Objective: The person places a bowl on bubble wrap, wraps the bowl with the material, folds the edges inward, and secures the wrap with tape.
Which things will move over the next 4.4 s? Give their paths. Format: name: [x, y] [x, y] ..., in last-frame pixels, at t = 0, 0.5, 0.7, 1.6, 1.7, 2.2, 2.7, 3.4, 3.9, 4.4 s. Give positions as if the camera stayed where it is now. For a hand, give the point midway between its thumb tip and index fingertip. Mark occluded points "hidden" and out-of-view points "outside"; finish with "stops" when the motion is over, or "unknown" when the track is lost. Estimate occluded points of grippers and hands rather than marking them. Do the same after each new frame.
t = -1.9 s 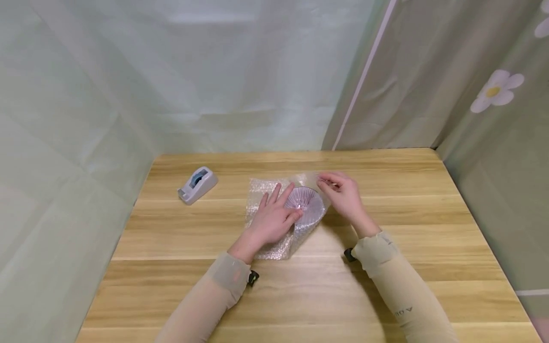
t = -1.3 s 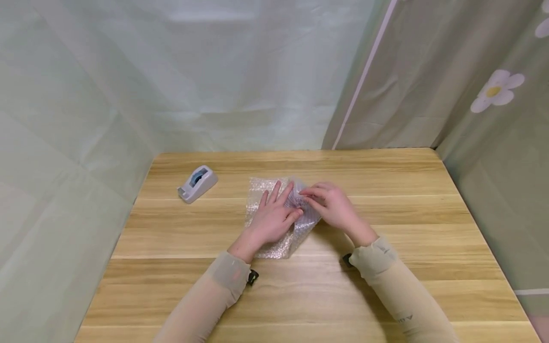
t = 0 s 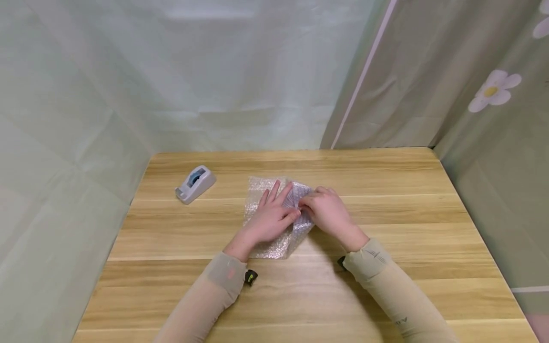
right hand: [292, 207] [292, 207] [292, 207] [292, 210] [292, 211] [290, 207] [302, 219] stops

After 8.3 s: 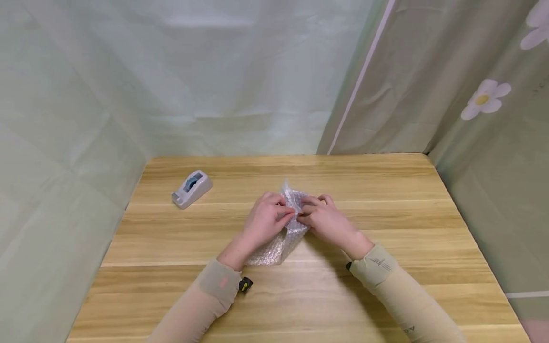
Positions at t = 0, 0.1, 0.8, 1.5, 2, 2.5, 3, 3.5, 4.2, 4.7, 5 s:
left hand: [285, 215] [285, 216] [284, 217] [286, 218] [286, 219] [285, 220] [284, 220] [283, 222] [262, 226] [236, 256] [227, 255]

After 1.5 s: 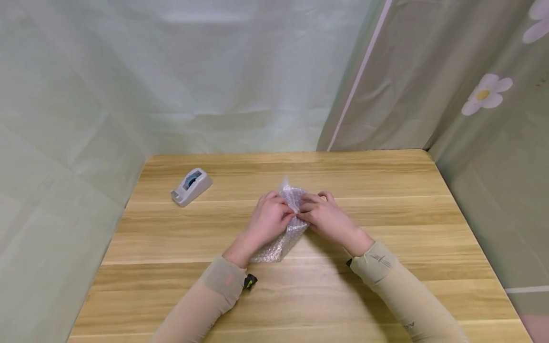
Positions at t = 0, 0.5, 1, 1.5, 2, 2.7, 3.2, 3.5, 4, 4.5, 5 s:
left hand: [285, 216] [285, 216] [284, 218] [283, 218] [283, 219] [261, 224] [236, 254] [227, 253] [250, 250] [273, 206] [282, 196]

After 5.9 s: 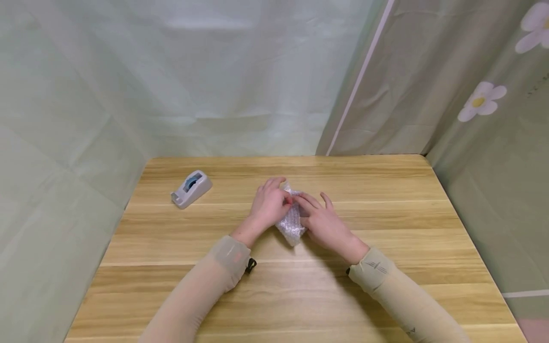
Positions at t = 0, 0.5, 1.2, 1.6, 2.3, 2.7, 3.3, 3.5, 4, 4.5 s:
left hand: [282, 206] [281, 206] [281, 206] [281, 206] [281, 206] [281, 206] [281, 206] [281, 205] [280, 202] [274, 197]
right hand: [298, 228] [293, 225] [297, 215] [289, 216] [287, 218] [289, 220] stops

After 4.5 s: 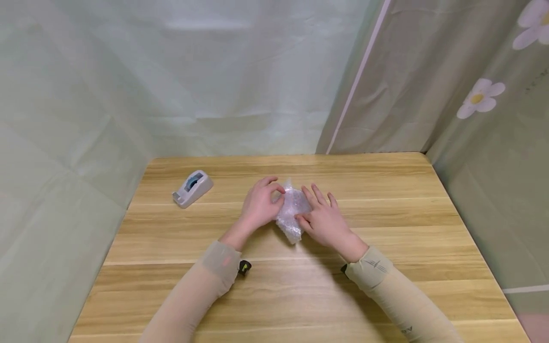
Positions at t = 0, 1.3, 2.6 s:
left hand: [274, 196] [264, 197] [165, 184]

